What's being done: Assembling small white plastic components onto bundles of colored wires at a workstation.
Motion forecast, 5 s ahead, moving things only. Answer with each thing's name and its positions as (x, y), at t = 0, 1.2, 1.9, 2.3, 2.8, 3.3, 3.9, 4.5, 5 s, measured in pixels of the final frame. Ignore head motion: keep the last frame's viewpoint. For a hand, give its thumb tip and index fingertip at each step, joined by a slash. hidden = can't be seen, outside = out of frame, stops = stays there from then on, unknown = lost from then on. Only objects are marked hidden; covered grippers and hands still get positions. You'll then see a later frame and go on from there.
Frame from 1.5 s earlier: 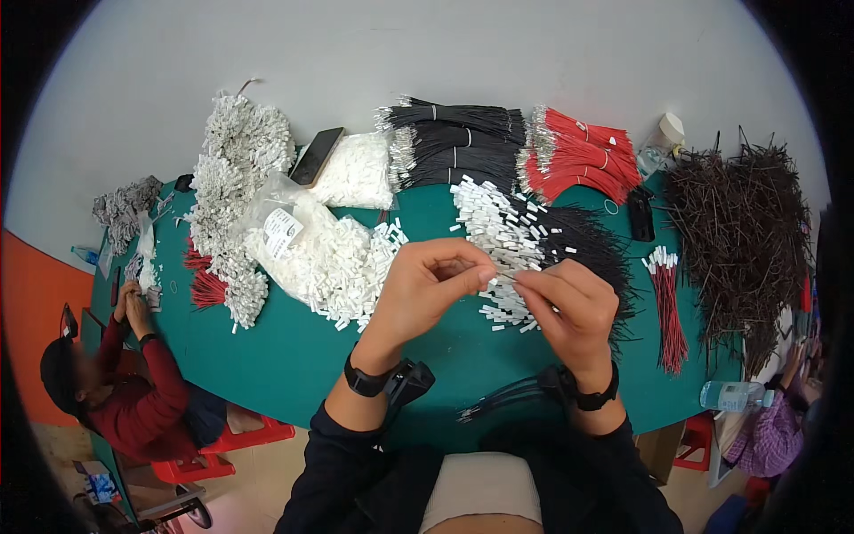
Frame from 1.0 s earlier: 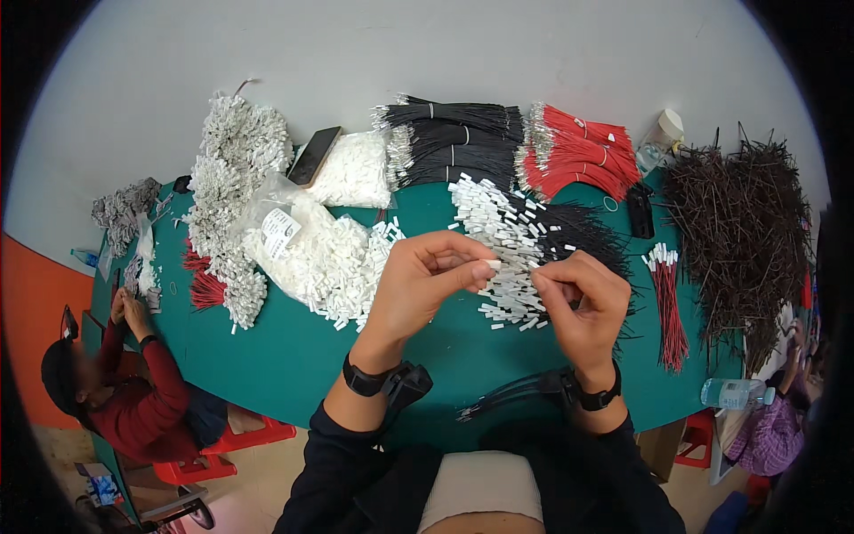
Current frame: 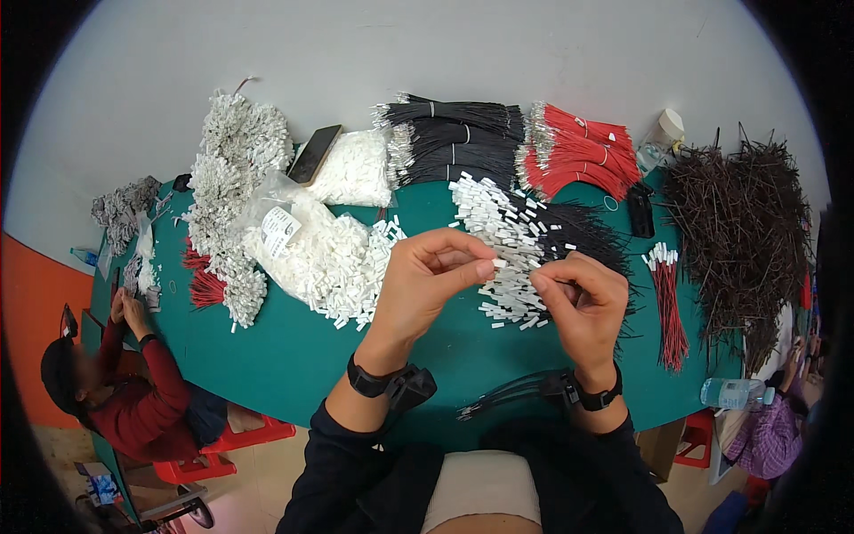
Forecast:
black wire with metal terminal: hidden hidden hidden hidden hidden (550, 303) (554, 276) (553, 282) (552, 284)
left hand: (487, 268)/(492, 248) (495, 281)/(497, 268) (495, 278)/(495, 268) (431, 270)/(430, 261) (436, 270)/(433, 266) (480, 257)/(486, 240) (480, 261)/(485, 247) (475, 247)/(482, 243) (478, 246)/(485, 246)
right hand: (534, 280)/(538, 272) (532, 284)/(536, 278) (523, 282)/(525, 277) (495, 351)/(492, 333) (478, 396)/(482, 392) (514, 300)/(513, 298) (525, 266)/(525, 258) (522, 272)/(525, 268) (521, 270)/(524, 269)

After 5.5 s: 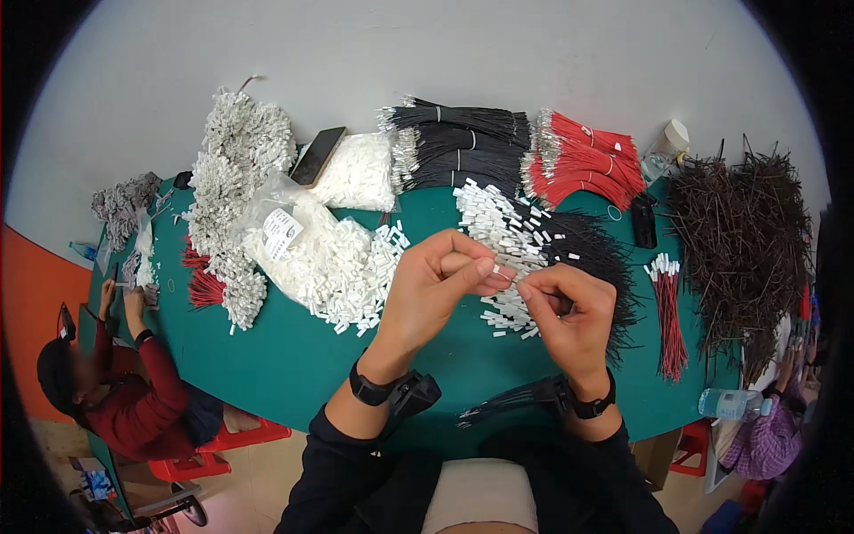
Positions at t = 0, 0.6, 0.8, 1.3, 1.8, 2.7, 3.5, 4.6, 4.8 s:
small white plastic connector: (496, 268) (506, 281) (506, 280) (508, 285) hidden hidden hidden hidden hidden
small white plastic connector: hidden hidden hidden hidden hidden hidden (468, 261) (498, 277) (497, 275)
black wire with metal terminal: hidden hidden hidden hidden hidden hidden (509, 379) (547, 297) (552, 294)
left hand: (484, 257)/(489, 256) (500, 281)/(502, 275) (497, 284)/(500, 276) unknown
right hand: (523, 286)/(528, 283) (535, 282)/(537, 276) (531, 288)/(533, 280) (527, 290)/(529, 286) (534, 288)/(537, 271) (479, 394)/(484, 390) (478, 371)/(480, 366) (517, 288)/(518, 277) (522, 288)/(522, 278)

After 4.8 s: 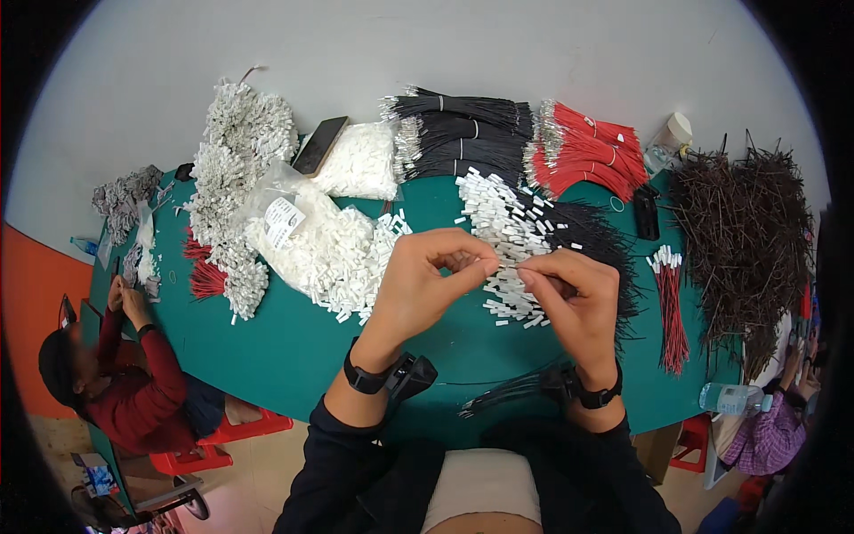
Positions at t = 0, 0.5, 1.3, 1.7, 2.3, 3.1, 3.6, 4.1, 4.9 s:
black wire with metal terminal: (555, 282) (562, 280) (560, 280) (564, 280) (557, 288) (556, 288) (583, 272) hidden hidden
left hand: (491, 266)/(491, 263) (482, 250)/(495, 240) (484, 250)/(495, 240) (485, 254)/(489, 239) (491, 270)/(489, 260) (501, 269)/(498, 264) (455, 264)/(448, 257) (441, 274)/(437, 269) (478, 256)/(480, 254)
right hand: (525, 275)/(525, 265) (534, 270)/(535, 260) (533, 271)/(533, 261) (535, 270)/(535, 259) (531, 279)/(528, 267) (527, 277)/(527, 267) (550, 262)/(552, 252) (473, 388)/(477, 379) (469, 392)/(467, 385)

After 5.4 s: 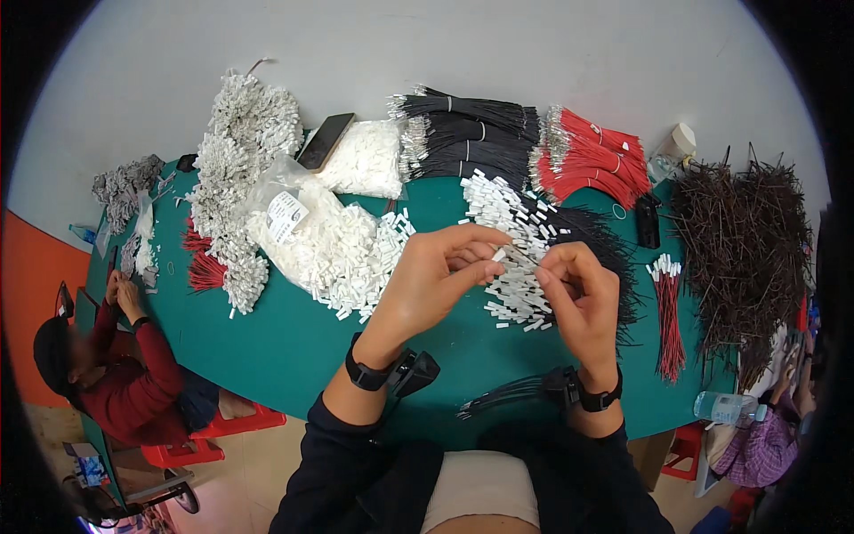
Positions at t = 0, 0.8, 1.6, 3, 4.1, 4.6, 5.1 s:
left hand: (496, 267)/(506, 243) (494, 257)/(495, 248) (499, 258)/(497, 254) (505, 273)/(506, 256) (451, 268)/(447, 261) (444, 279)/(440, 275) (489, 252)/(498, 237)
right hand: (540, 272)/(544, 266) (539, 277)/(541, 266) (543, 276)/(547, 267) (543, 281)/(545, 274) (535, 306)/(537, 288) (481, 396)/(481, 391) (517, 333)/(520, 329)

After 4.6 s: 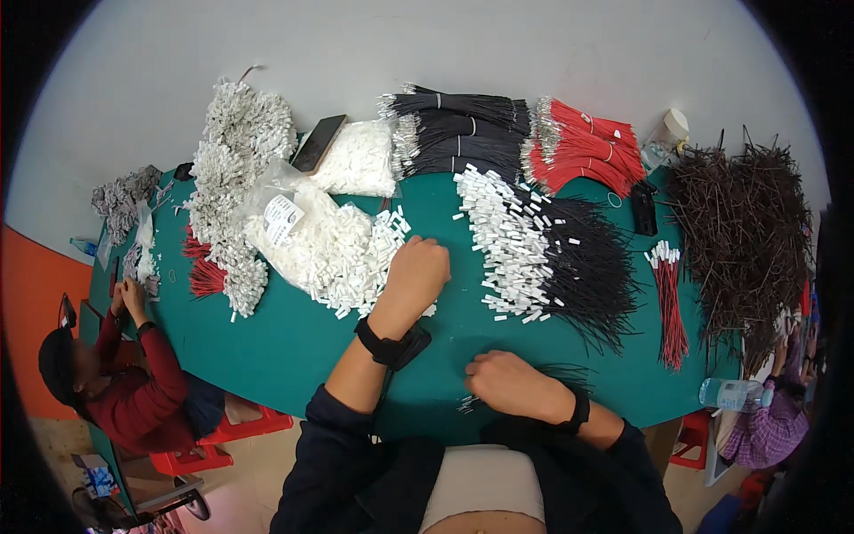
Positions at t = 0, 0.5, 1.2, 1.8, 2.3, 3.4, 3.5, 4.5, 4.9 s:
small white plastic connector: hidden (485, 242) (487, 253) (489, 254) (492, 257) (499, 263) (499, 264) (498, 258) hidden
black wire with metal terminal: hidden (552, 329) (557, 273) (557, 275) (556, 279) (551, 285) (551, 286) (554, 274) hidden
left hand: (441, 275)/(437, 271) (482, 245)/(490, 229) (479, 254)/(487, 245) (481, 257)/(487, 247) (485, 258)/(490, 249) (491, 267)/(496, 257) (492, 266)/(496, 257) (477, 254)/(473, 246) (425, 265)/(422, 260)
right hand: (482, 390)/(483, 386) (513, 324)/(516, 321) (527, 264)/(528, 256) (528, 266)/(532, 255) (527, 271)/(529, 259) (523, 274)/(524, 265) (523, 274)/(523, 265) (526, 265)/(526, 253) (494, 383)/(485, 365)

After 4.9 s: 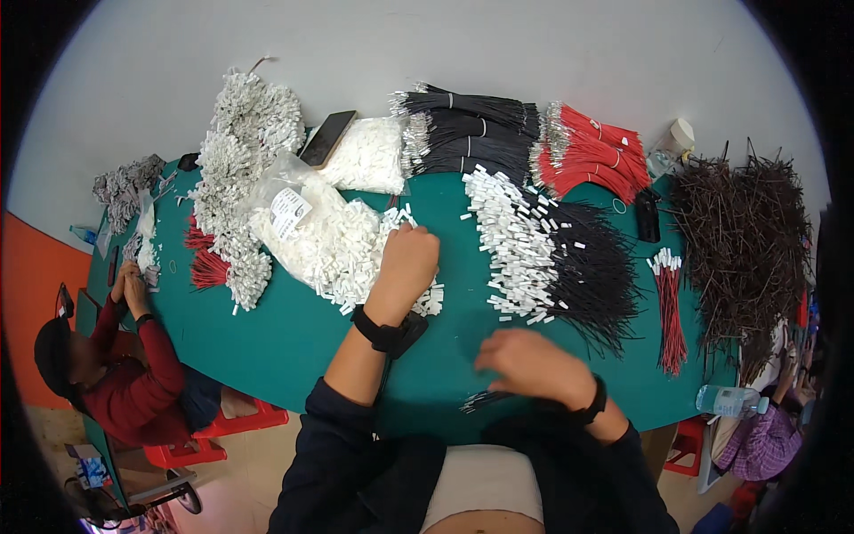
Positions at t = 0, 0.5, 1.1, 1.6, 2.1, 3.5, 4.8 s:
small white plastic connector: hidden hidden (473, 242) (485, 244) (500, 262) (500, 247) (503, 259)
black wire with metal terminal: hidden hidden (508, 371) (536, 302) (565, 291) (570, 282) (566, 290)
left hand: (432, 262)/(430, 257) (435, 265)/(433, 261) (477, 245)/(480, 236) (483, 251)/(486, 243) (496, 263)/(499, 255) (494, 248)/(501, 237) (500, 268)/(504, 256)
right hand: (498, 382)/(490, 364) (483, 395)/(487, 389) (476, 374)/(476, 369) (503, 292)/(497, 289) (526, 276)/(528, 273) (540, 266)/(544, 259) (534, 276)/(540, 267)

